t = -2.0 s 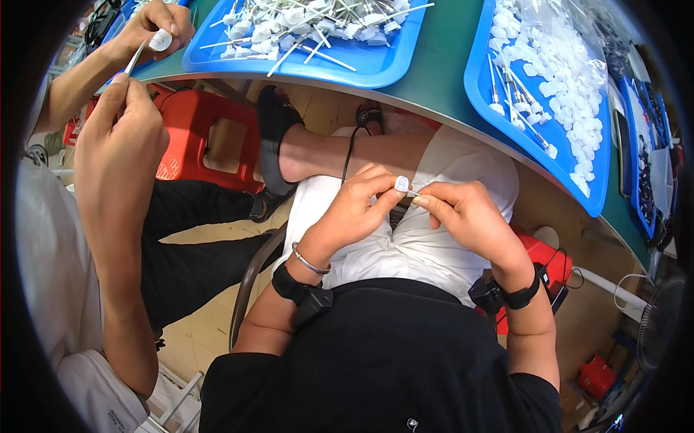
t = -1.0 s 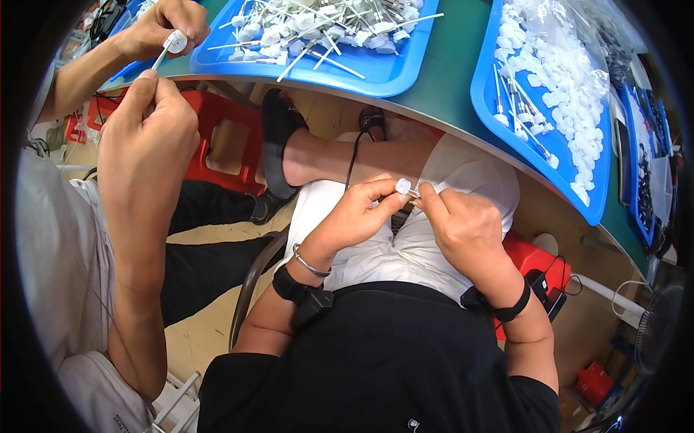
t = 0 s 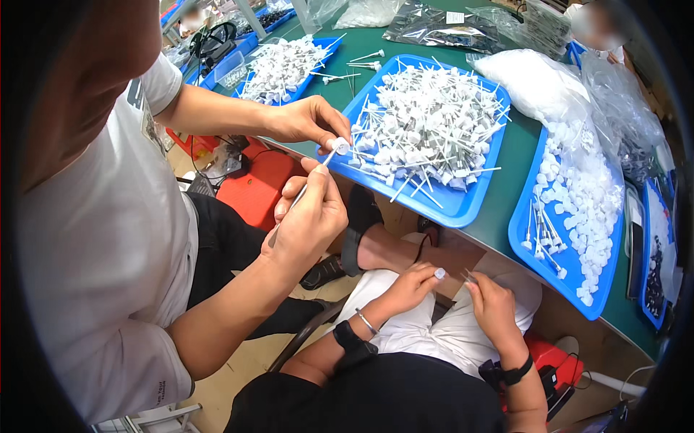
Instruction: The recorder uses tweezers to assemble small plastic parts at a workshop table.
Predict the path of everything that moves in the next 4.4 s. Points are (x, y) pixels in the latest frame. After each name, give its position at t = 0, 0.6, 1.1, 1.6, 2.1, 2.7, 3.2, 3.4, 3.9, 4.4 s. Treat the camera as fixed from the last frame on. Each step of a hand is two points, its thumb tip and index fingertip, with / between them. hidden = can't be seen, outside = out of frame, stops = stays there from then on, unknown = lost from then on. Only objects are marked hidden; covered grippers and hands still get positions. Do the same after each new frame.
right hand: (469, 287)/(474, 276) (477, 262)/(471, 280) stops

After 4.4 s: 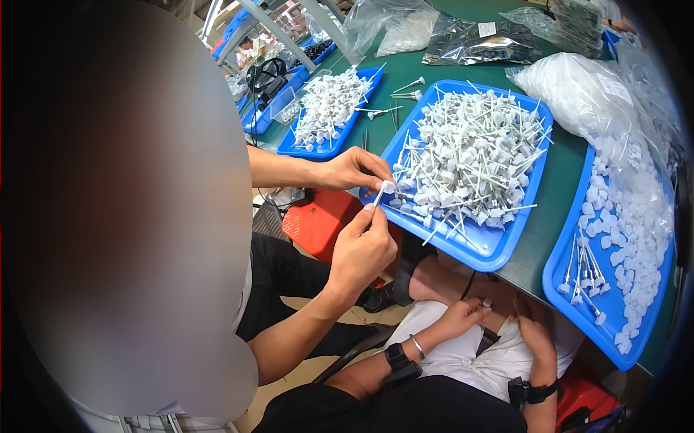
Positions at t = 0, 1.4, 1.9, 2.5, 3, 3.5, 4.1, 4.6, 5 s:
metal tweezers: (514, 318) (514, 318) (514, 318) (514, 318) (514, 319) (513, 318) (513, 319) (509, 307) (499, 333)
left hand: (486, 311)/(486, 313) (486, 311)/(485, 313) (486, 312)/(486, 312) (486, 312)/(485, 312) (487, 311)/(484, 314) (486, 312)/(485, 312) (486, 313)/(486, 312) (481, 301)/(485, 296) (487, 317)/(495, 309)
right hand: (518, 299)/(513, 303) (517, 300)/(513, 304) (517, 300)/(513, 304) (517, 300)/(513, 304) (516, 301)/(513, 303) (516, 301)/(513, 303) (517, 301)/(513, 306) (510, 311)/(506, 310) (497, 342)/(497, 335)

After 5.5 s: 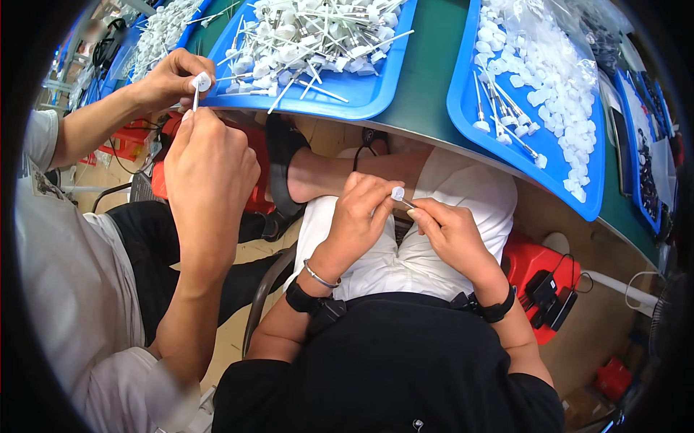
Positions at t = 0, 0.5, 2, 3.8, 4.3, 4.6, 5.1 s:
right hand: (413, 217)/(414, 208) (414, 211)/(423, 212) (417, 213)/(419, 205) (424, 209)/(423, 197) (415, 211)/(417, 203) stops

